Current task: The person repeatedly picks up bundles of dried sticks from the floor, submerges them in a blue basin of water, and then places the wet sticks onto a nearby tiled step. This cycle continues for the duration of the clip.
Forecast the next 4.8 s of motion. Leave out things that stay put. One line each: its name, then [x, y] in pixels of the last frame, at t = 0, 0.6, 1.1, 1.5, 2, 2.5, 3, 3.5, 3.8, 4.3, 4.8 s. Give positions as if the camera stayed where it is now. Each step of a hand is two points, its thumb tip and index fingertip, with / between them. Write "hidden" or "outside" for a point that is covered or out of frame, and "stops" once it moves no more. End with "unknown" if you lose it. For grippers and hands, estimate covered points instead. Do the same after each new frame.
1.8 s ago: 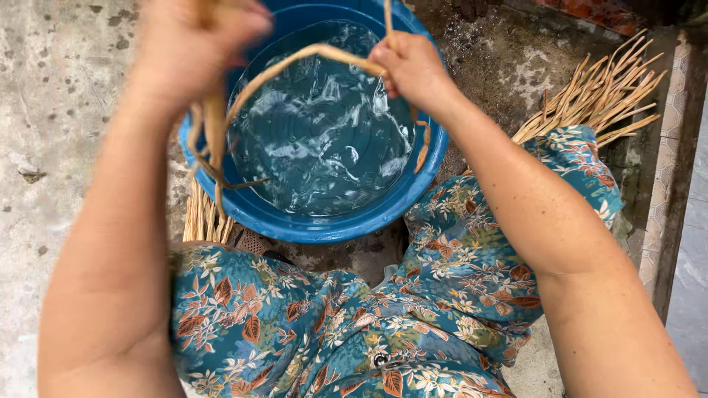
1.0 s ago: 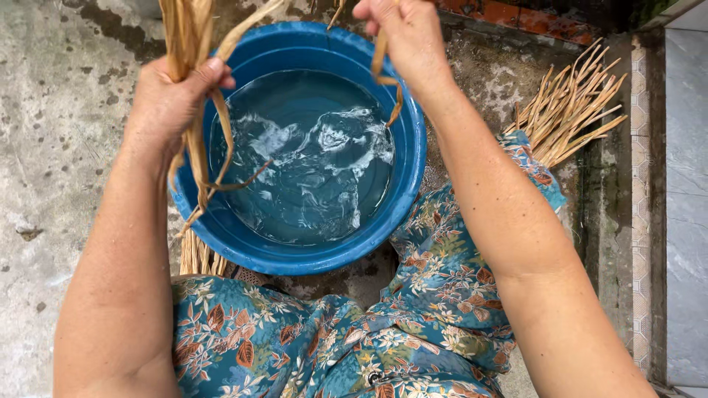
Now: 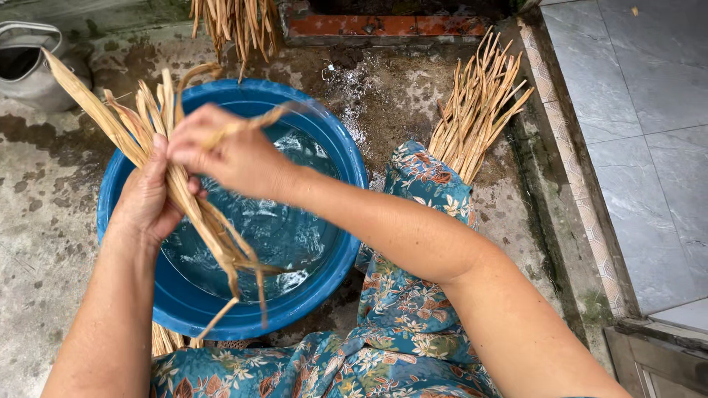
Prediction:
bundle of dried sticks: [177, 177] [127, 175] [154, 193] [173, 182] [215, 170] [215, 170] [222, 185] [188, 177] [222, 199] [229, 214] [221, 204]
left hand: [162, 142]/[179, 152] [85, 136]/[80, 116] [155, 175]/[177, 160] [171, 160]/[189, 147] [232, 170]/[235, 163] [204, 167]/[235, 156] [242, 202]/[249, 190] [177, 205]/[145, 167] [203, 239]/[188, 228] [269, 228]/[280, 231] [274, 229]/[281, 234]
right hand: [178, 154]/[173, 151] [229, 248]/[196, 243] [191, 131]/[175, 132] [200, 140]/[187, 125] [187, 152]/[191, 132] [195, 139]/[202, 128] [200, 154]/[201, 144] [252, 209]/[226, 195] [308, 205]/[297, 183] [270, 236]/[273, 232] [275, 259]/[281, 255]

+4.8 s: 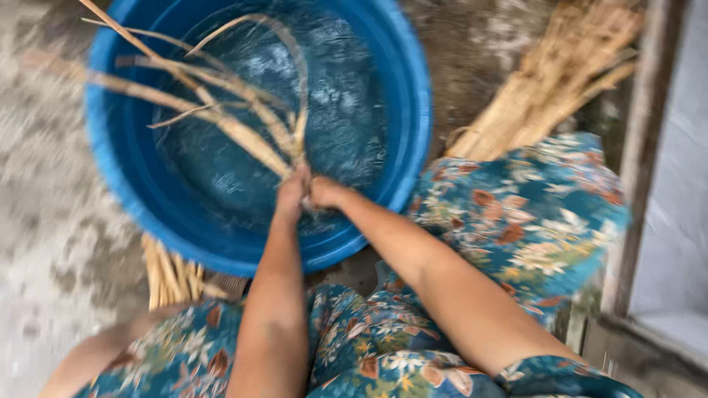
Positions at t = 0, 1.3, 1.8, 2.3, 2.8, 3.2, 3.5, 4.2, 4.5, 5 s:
bundle of dried sticks: [243, 116] [325, 149] [267, 154] [281, 173] [313, 156] [245, 177] [276, 133] [284, 140] [284, 144] [285, 152]
left hand: [303, 163]/[307, 168] [287, 186]/[292, 196] [273, 198]/[288, 213] [265, 250]/[284, 260] [337, 208]/[339, 225] [254, 227]/[273, 232] [295, 173]/[298, 168] [306, 181]/[303, 182] [310, 183]/[308, 181] [308, 183]/[309, 185]
right hand: [298, 198]/[303, 193] [362, 90]/[360, 94] [263, 170]/[256, 170] [394, 73]/[368, 83] [290, 140]/[289, 144] [366, 88]/[330, 104] [287, 128]/[263, 123] [317, 176]/[316, 169] [310, 169]/[309, 164] [315, 187]/[317, 186]

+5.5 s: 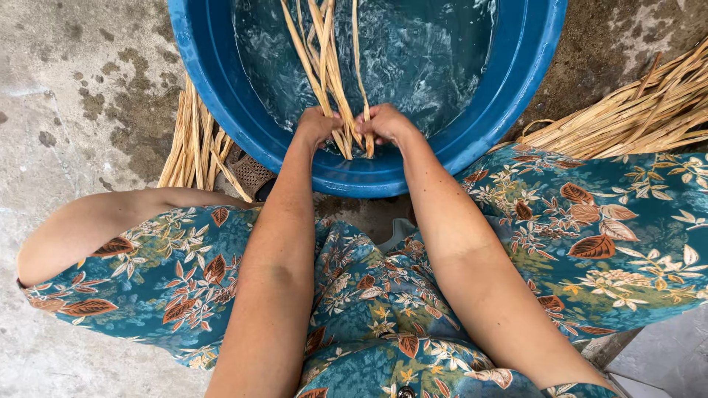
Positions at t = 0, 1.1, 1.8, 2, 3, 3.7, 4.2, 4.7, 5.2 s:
bundle of dried sticks: [326, 66] [308, 57] [344, 12] [388, 60] [405, 66] [387, 97] [304, 23] [308, 20] [346, 25]
left hand: [341, 116]/[337, 117] [339, 114]/[333, 112] [367, 111]/[365, 134] [370, 155]/[363, 178] [362, 120]/[362, 131] [348, 154]/[351, 178] [324, 104]/[316, 106] [334, 120]/[329, 111] [373, 129]/[366, 147]
right hand: [354, 126]/[355, 123] [368, 97]/[368, 99] [340, 78]/[339, 80] [392, 40]/[386, 43] outside outside [329, 119]/[336, 100] [362, 73]/[366, 76] [344, 72]/[349, 79]

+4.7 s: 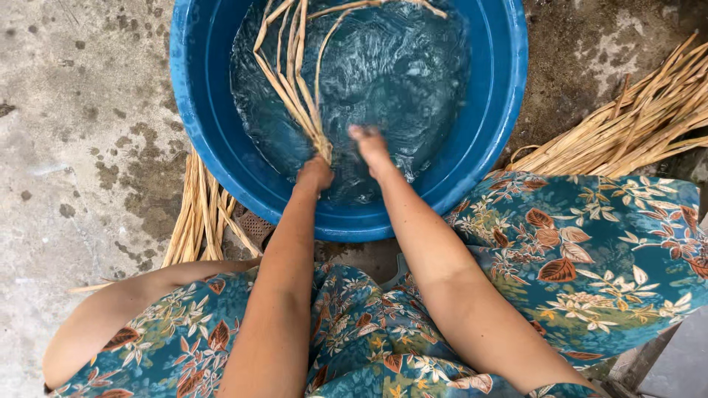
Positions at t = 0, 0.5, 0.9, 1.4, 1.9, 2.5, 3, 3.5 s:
bundle of dried sticks: [297, 83] [330, 87] [368, 129] [375, 105] [353, 75] [345, 77] [337, 96] [345, 75]
left hand: [329, 167]/[324, 159] [365, 174]/[361, 191] [328, 193]/[333, 205] [362, 180]/[357, 195] [301, 126]/[296, 131] [331, 136]/[336, 139] [338, 151]/[338, 160] [336, 146]/[338, 155]
right hand: [350, 123]/[354, 125] [333, 125]/[338, 131] [448, 51]/[421, 49] [357, 106]/[354, 106] [394, 96]/[406, 99] [331, 143]/[327, 136] [328, 167]/[326, 159] [338, 139]/[334, 141]

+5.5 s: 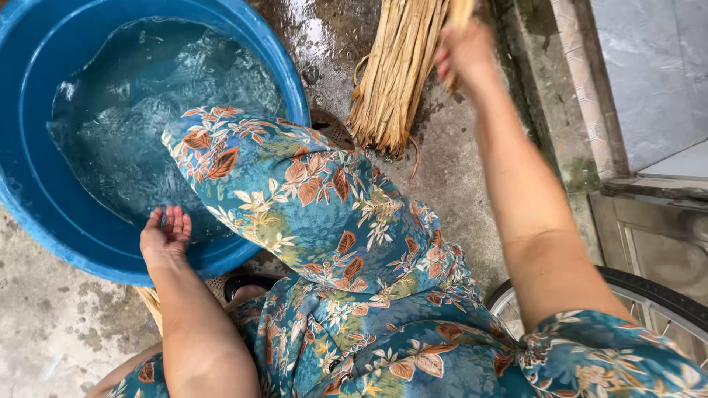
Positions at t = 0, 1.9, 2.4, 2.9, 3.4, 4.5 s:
bundle of dried sticks: hidden [187, 334] [190, 330] [51, 300] hidden [161, 172]
left hand: [150, 209]/[158, 204] [187, 280]/[164, 300] [180, 289]/[178, 295] [61, 294]/[57, 290] unknown
right hand: [452, 30]/[446, 42] [111, 164]/[67, 146] [184, 155]/[158, 138] [194, 138]/[165, 118] [211, 137]/[206, 121] [223, 168]/[233, 168]

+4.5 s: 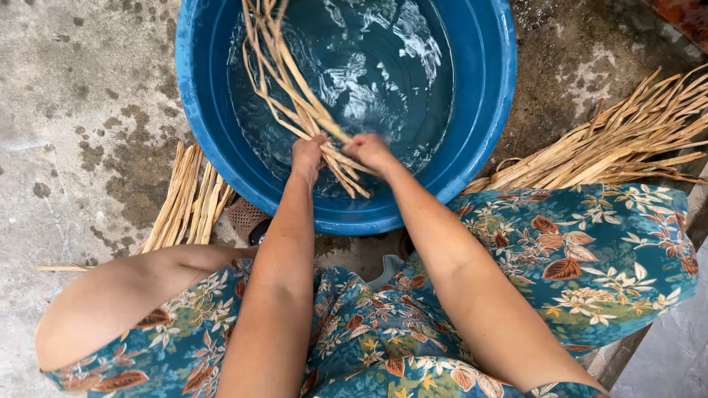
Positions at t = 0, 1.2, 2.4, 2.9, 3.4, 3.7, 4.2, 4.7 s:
bundle of dried sticks: [297, 99] [326, 116] [391, 135] [297, 99] [340, 138] [168, 53] [322, 114] [302, 112]
left hand: [326, 127]/[329, 130] [354, 154]/[352, 159] [386, 188]/[373, 190] [288, 135]/[292, 154] [308, 170]/[301, 194] [168, 98]/[180, 115] [338, 174]/[331, 194] [290, 147]/[295, 173]
right hand: [343, 143]/[347, 148] [372, 116]/[369, 119] [388, 103]/[384, 103] [315, 86]/[290, 88] [389, 87]/[382, 85] [402, 97]/[394, 90] [306, 105]/[301, 106] [415, 71]/[375, 77]

